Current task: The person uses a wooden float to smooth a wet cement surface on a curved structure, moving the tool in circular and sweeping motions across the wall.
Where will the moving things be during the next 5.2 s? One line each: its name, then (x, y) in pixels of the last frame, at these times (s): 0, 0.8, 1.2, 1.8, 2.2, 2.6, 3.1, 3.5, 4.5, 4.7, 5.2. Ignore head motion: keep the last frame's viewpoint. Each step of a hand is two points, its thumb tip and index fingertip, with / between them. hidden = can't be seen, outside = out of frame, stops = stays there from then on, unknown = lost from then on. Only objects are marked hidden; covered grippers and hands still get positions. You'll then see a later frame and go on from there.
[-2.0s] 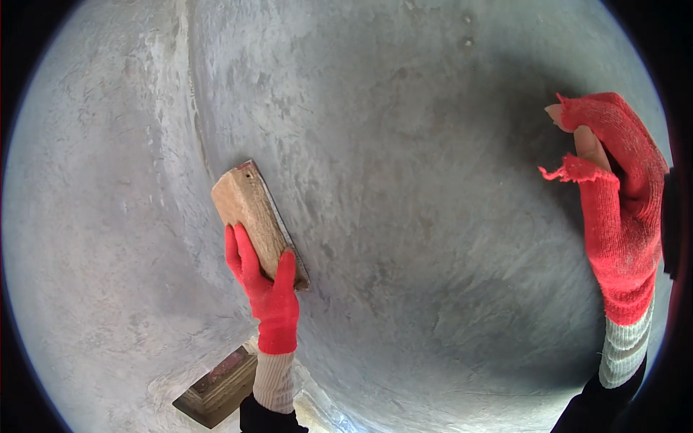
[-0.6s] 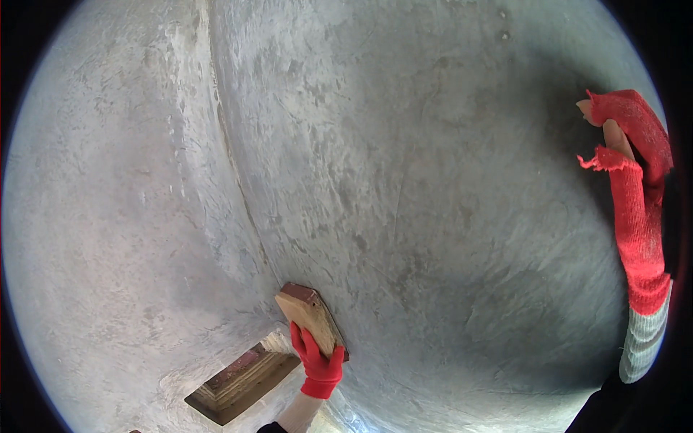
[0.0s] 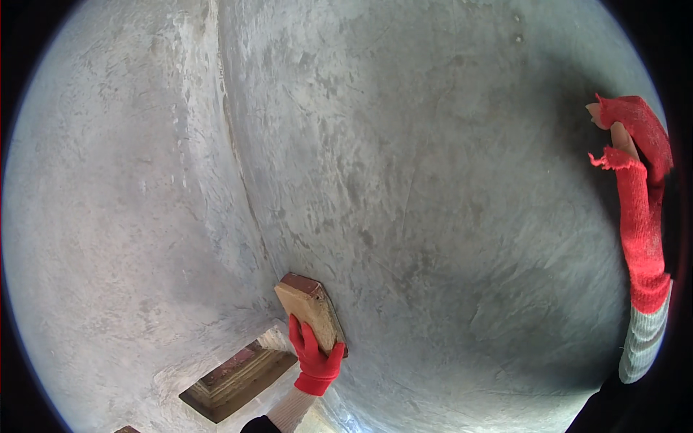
wooden block float: (311, 314) (320, 215) (337, 315) (369, 314) (424, 216) (432, 57) (492, 176) (566, 257) (501, 245) (505, 278) (514, 327)
left hand: (340, 334)/(298, 312) (346, 256)/(309, 212) (366, 342)/(332, 317) (400, 346)/(365, 320) (457, 260)/(427, 188) (487, 127)/(435, 37) (534, 246)/(503, 173) (576, 327)/(580, 276) (525, 301)/(502, 243) (518, 331)/(502, 289) (523, 368)/(518, 342)
right hand: (610, 132)/(599, 119) (621, 152)/(615, 162) (610, 148)/(599, 130) (610, 147)/(601, 126) (609, 243)/(610, 226) (560, 414)/(557, 407) outside outside unknown

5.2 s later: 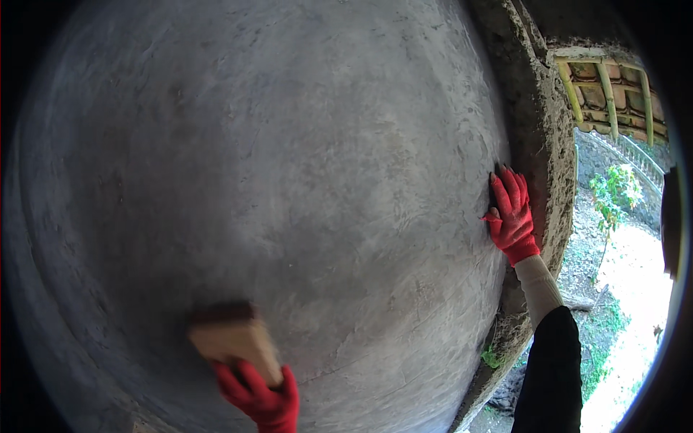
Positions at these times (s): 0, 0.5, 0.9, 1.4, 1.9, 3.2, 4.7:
wooden block float: (237, 346) (223, 351) (120, 300) (213, 300) (370, 190) (500, 129) (496, 271)
left hand: (280, 368)/(237, 355) (268, 371)/(222, 350) (156, 322)/(106, 306) (266, 332)/(210, 304) (244, 366)/(214, 331) (214, 345)/(199, 322) (218, 346)/(205, 324)
right hand: (490, 205)/(495, 171) (497, 206)/(502, 175) (501, 206)/(506, 175) (337, 382)/(339, 348) (352, 241)/(393, 167) (486, 137)/(511, 98) (479, 287)/(508, 253)

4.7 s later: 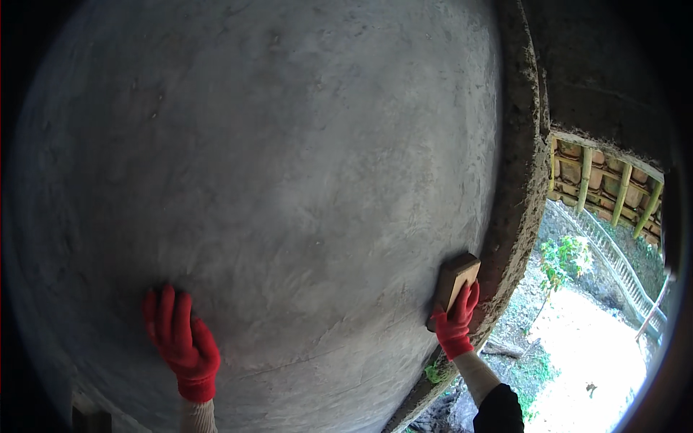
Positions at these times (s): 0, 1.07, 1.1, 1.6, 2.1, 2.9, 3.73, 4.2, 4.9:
wooden block float: (454, 292) (453, 278) (453, 289) (455, 248) (473, 197) (412, 284) (432, 197) (399, 180) (333, 180)
left hand: (188, 320)/(179, 292) (188, 330)/(177, 301) (189, 330)/(178, 300) (188, 328)/(177, 301) (188, 328)/(179, 303) (197, 322)/(187, 296) (188, 346)/(172, 326) (194, 346)/(180, 327) (195, 348)/(181, 329)
right hand: (435, 304)/(467, 278) (444, 276)/(476, 249) (434, 301)/(468, 275) (438, 260)/(472, 231) (463, 201)/(488, 179) (388, 312)/(426, 278) (409, 213)/(454, 179) (378, 191)/(418, 145) (304, 209)/(348, 145)

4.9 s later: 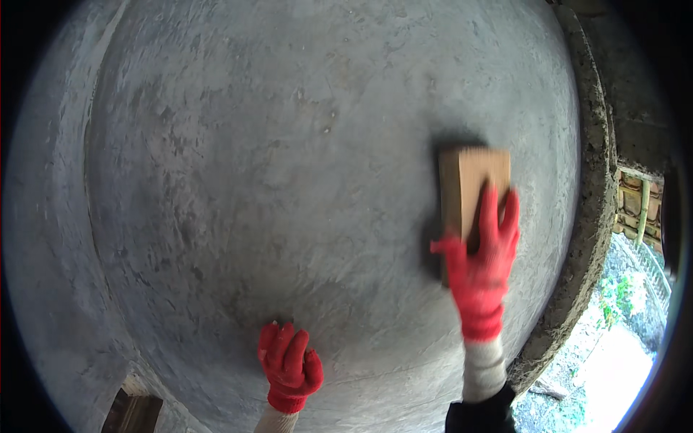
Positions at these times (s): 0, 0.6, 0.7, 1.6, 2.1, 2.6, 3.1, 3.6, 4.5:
wooden block float: (474, 211) (445, 243) (415, 320) (388, 225) (365, 287) (345, 327) (316, 353) (284, 347) (193, 237)
left hand: (306, 350)/(300, 331) (312, 351)/(306, 332) (315, 350)/(311, 331) (334, 352)/(320, 329) (387, 311)/(356, 290) (369, 346)/(359, 317) (335, 365)/(327, 344) (312, 358)/(295, 336) (227, 265)/(191, 218)
right hand: (445, 233)/(490, 182) (412, 275)/(459, 226) (379, 351)/(418, 322) (357, 261)/(395, 207) (380, 349)/(387, 313) (424, 375)/(421, 349) (410, 365)/(401, 345) (434, 196)/(428, 168) (410, 211)/(402, 195)

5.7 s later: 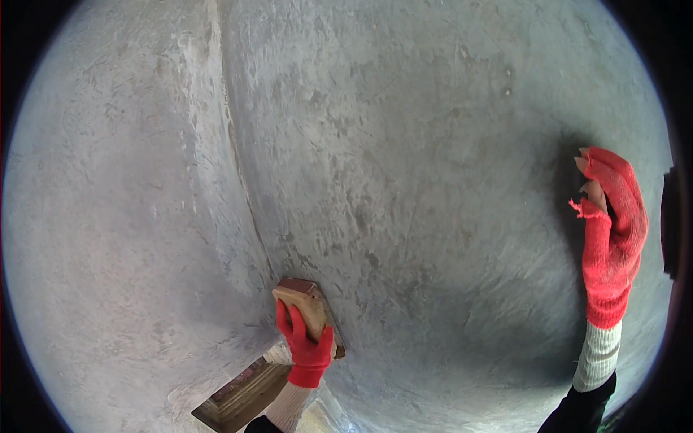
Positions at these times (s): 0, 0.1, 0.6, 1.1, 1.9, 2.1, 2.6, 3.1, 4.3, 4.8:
wooden block float: (309, 318) (298, 300) (370, 348) (622, 289) hidden (610, 346) (616, 356) (606, 360) hidden hidden
left hand: (331, 317)/(295, 294) (320, 307)/(284, 281) (386, 359)/(344, 333) (502, 377)/(504, 340) (447, 192)/(432, 143) (439, 199)/(430, 154) (416, 197)/(415, 167) (407, 195)/(406, 164) (424, 197)/(422, 164) (431, 199)/(431, 164)
right hand: (595, 183)/(582, 163) (592, 184)/(580, 164) (473, 336)/(488, 306) (584, 345)/(648, 297) unknown

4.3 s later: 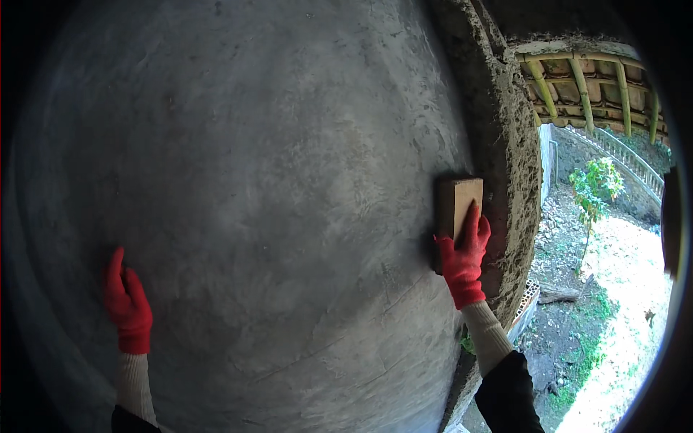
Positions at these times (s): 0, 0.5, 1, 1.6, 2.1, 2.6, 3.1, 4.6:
wooden block float: (459, 223) (452, 232) (444, 235) (458, 233) (456, 233) (456, 233) (435, 231) (385, 267)
left hand: (124, 269)/(117, 246) (126, 269)/(118, 245) (128, 267)/(121, 244) (134, 265)/(129, 263) (131, 267)/(129, 263) (131, 267)/(130, 263) (129, 267)/(130, 263) (120, 269)/(121, 262)
right hand: (435, 234)/(476, 201) (427, 244)/(470, 211) (423, 255)/(462, 216) (436, 244)/(476, 213) (435, 243)/(475, 211) (434, 246)/(473, 212) (416, 255)/(452, 215) (384, 302)/(395, 261)

